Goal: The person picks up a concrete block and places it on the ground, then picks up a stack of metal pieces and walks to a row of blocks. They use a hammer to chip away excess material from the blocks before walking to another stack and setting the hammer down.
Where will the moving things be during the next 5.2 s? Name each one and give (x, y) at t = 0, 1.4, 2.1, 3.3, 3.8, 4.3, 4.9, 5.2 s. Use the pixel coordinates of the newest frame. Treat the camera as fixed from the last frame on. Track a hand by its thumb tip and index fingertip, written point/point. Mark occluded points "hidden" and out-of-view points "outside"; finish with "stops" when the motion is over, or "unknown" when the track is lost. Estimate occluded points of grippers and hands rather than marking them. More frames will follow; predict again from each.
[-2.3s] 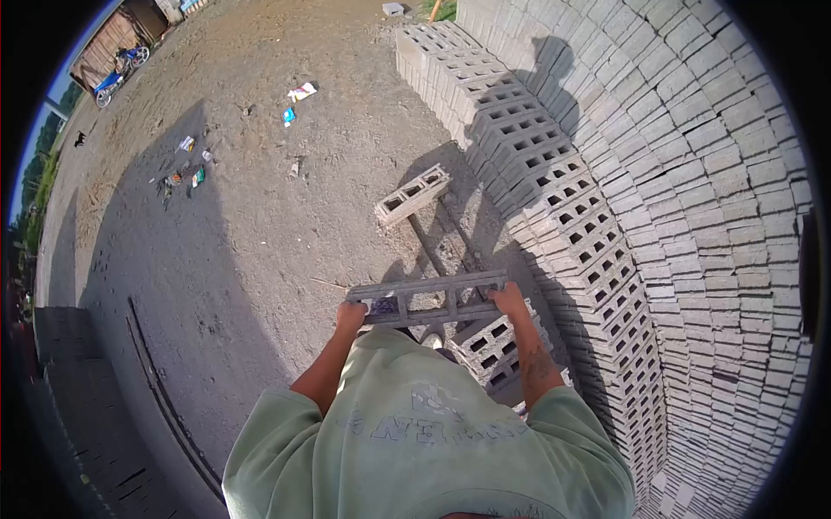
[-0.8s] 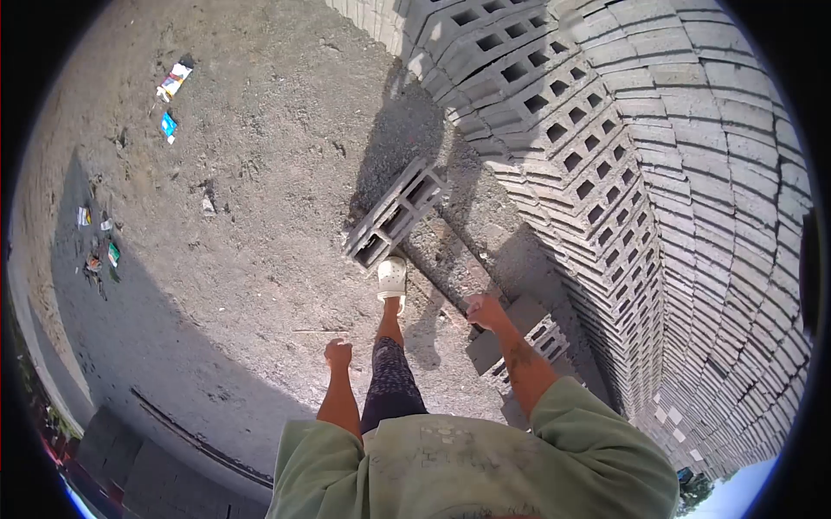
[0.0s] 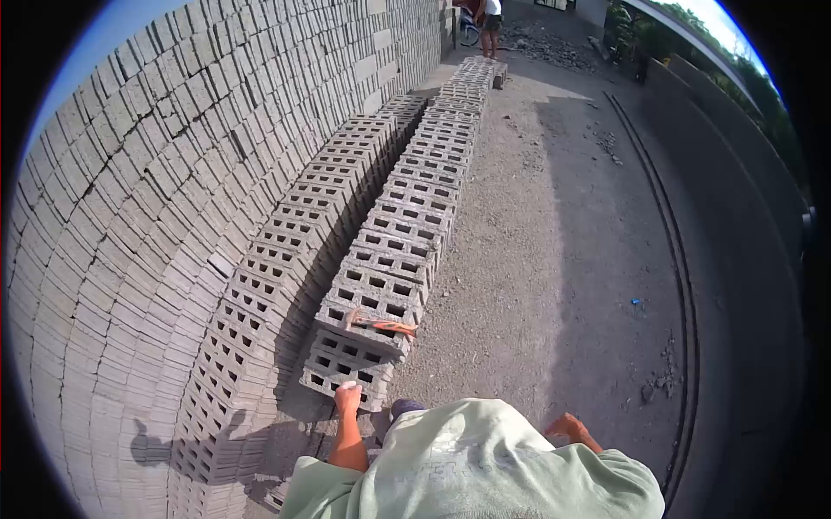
bunch of ladder-shaped metal frames: hidden hidden (482, 71) (482, 71) (451, 80) stops
left hand: (360, 388)/(359, 387) (492, 183)/(488, 183) (502, 107)/(499, 108) (472, 122)/(467, 123) (475, 115)/(469, 115) (480, 112)/(476, 111) stops
right hand: (542, 433)/(546, 430) (591, 180)/(592, 183) (573, 171)/(574, 174) (483, 96)/(486, 100) (469, 107)/(471, 108) (476, 105)/(482, 107) stops

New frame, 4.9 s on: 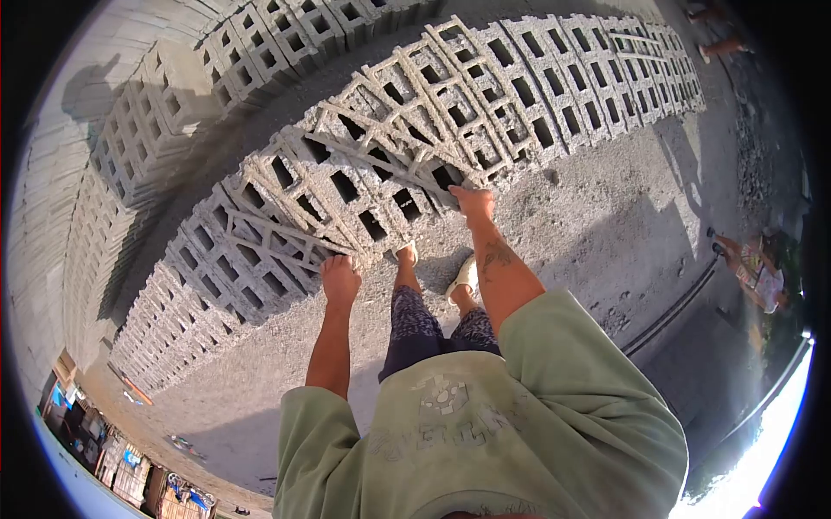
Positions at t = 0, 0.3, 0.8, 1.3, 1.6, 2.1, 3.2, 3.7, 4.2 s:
small bunch of ladder-shaped metal frames: (275, 234) (283, 231) (279, 226) (288, 224) (369, 226) (459, 284) (611, 446) (579, 342) (613, 374)
bunch of ladder-shaped metal frames: (396, 140) (396, 143) (421, 117) (464, 96) (501, 88) (492, 99) (722, 114) hidden hidden
left hand: (355, 272)/(348, 260) (355, 272)/(348, 260) (361, 279)/(349, 270) (364, 288)/(344, 280) (426, 280)/(402, 279) (447, 292)/(429, 296) (508, 417)/(500, 413) (562, 290)/(556, 269) (613, 345)/(604, 341)
right hand: (451, 187)/(467, 200) (452, 186)/(476, 200) (484, 159)/(504, 176) (515, 139)/(530, 155) (510, 135)/(530, 149) (517, 134)/(527, 151) (530, 75)/(521, 83) (650, 239)/(636, 224) (619, 384)/(610, 364)

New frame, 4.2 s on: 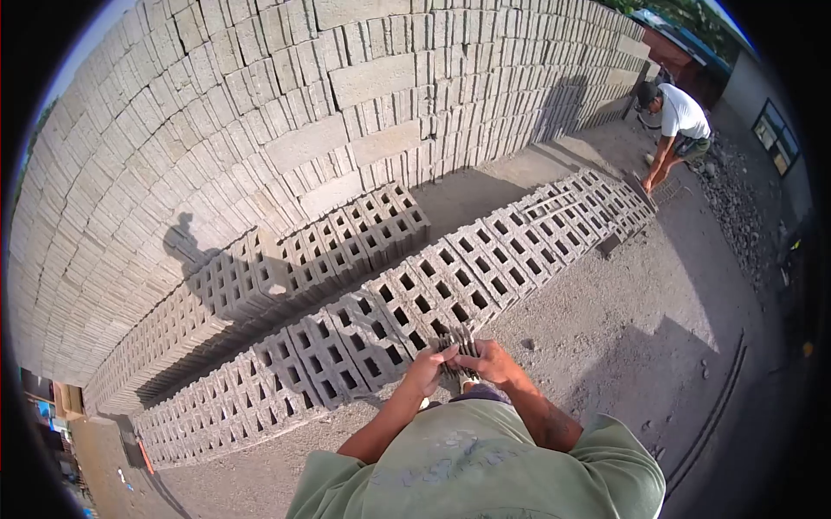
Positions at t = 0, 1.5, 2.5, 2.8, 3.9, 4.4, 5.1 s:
small bunch of ladder-shaped metal frames: (445, 350) hidden hidden hidden outside outside outside
bunch of ladder-shaped metal frames: (466, 348) hidden hidden hidden outside outside outside
left hand: (453, 346)/(455, 351) outside unknown
right hand: (459, 361)/(461, 361) outside unknown

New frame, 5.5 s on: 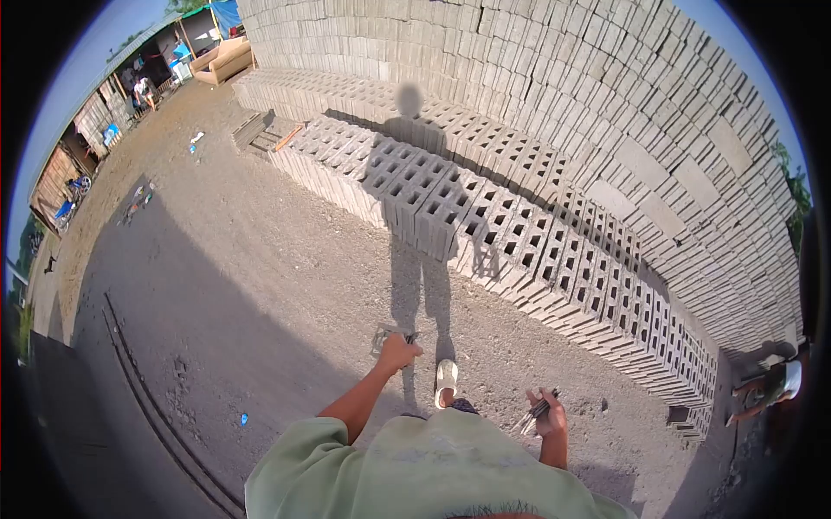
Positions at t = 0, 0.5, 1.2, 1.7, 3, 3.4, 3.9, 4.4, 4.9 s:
small bunch of ladder-shaped metal frames: (390, 341) (337, 257) (200, 168) (171, 144) (245, 115) (254, 140) stops
bunch of ladder-shaped metal frames: (535, 413) (384, 252) (210, 174) (177, 140) (246, 117) (255, 141) stops
left hand: (416, 347)/(408, 350) (328, 251)/(322, 257) (200, 166)/(199, 165) (182, 170)/(191, 170) (234, 136)/(236, 137) (244, 155)/(245, 157) (233, 158)/(231, 161) (229, 137)/(231, 137) (278, 144)/(281, 143)
right hand: (546, 386)/(543, 389) (385, 250)/(379, 253) (209, 165)/(208, 171) (166, 115)/(163, 122) (254, 101)/(262, 102) (266, 130)/(269, 129) (268, 130)/(274, 127) (221, 152)/(223, 156) (173, 229)/(171, 233)

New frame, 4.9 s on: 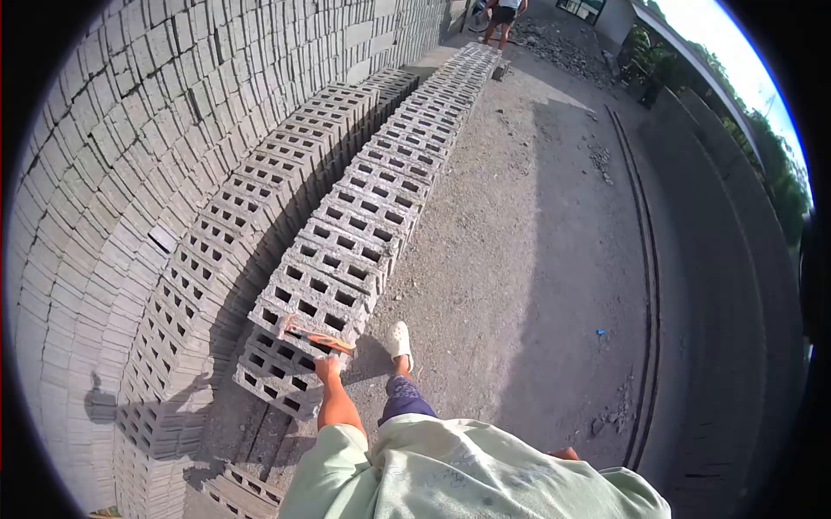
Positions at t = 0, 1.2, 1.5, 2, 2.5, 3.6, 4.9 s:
claw hammer with orange handle: (316, 337) (450, 134) (471, 135) (508, 98) (520, 91) (549, 51) (563, 74)
single ladder-shaped metal frame: hidden hidden hidden hidden hidden (497, 31) (470, 61)
left hand: (335, 354)/(324, 358) (450, 152)/(447, 153) (466, 144)/(460, 145) (503, 102)/(499, 103) (518, 94)/(514, 95) (539, 53)/(535, 53) (484, 49)/(482, 50)
right hand: (551, 450)/(552, 454) (562, 176)/(564, 179) (566, 138)/(567, 140) (567, 158)/(569, 165) (592, 110)/(593, 114) (546, 54)/(547, 55) (560, 76)/(562, 78)

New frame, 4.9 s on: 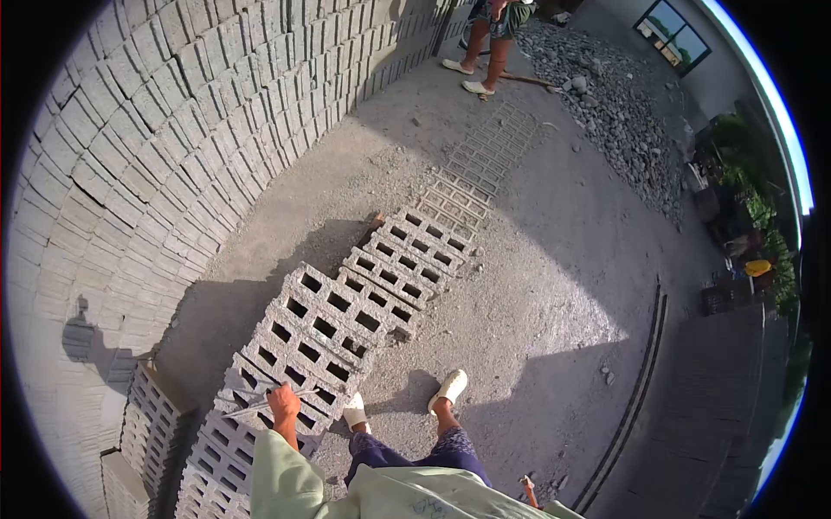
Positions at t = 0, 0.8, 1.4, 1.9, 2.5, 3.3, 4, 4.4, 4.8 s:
claw hammer with orange handle: (530, 492) (603, 373) (636, 268) (605, 220) (366, 348) (467, 336) (442, 408) (426, 465) (405, 427)
single ladder-shaped metal frame: (266, 400) (465, 243) (455, 196) (455, 196) (455, 196) (455, 196) hidden hidden hidden
left hand: (291, 394)/(288, 390) (528, 200)/(523, 218) (610, 276)/(607, 273) (609, 218)/(602, 224) (400, 344)/(389, 341) (491, 332)/(491, 342) (463, 393)/(465, 398) (438, 445)/(443, 446) (421, 414)/(427, 417)
right hand: (512, 502)/(515, 503) (601, 389)/(601, 395) (638, 279)/(638, 285) (628, 244)/(619, 225) (549, 286)/(538, 278) (459, 232)/(445, 229) (456, 278)/(442, 275) (353, 259)/(348, 245) (316, 318)/(303, 295)

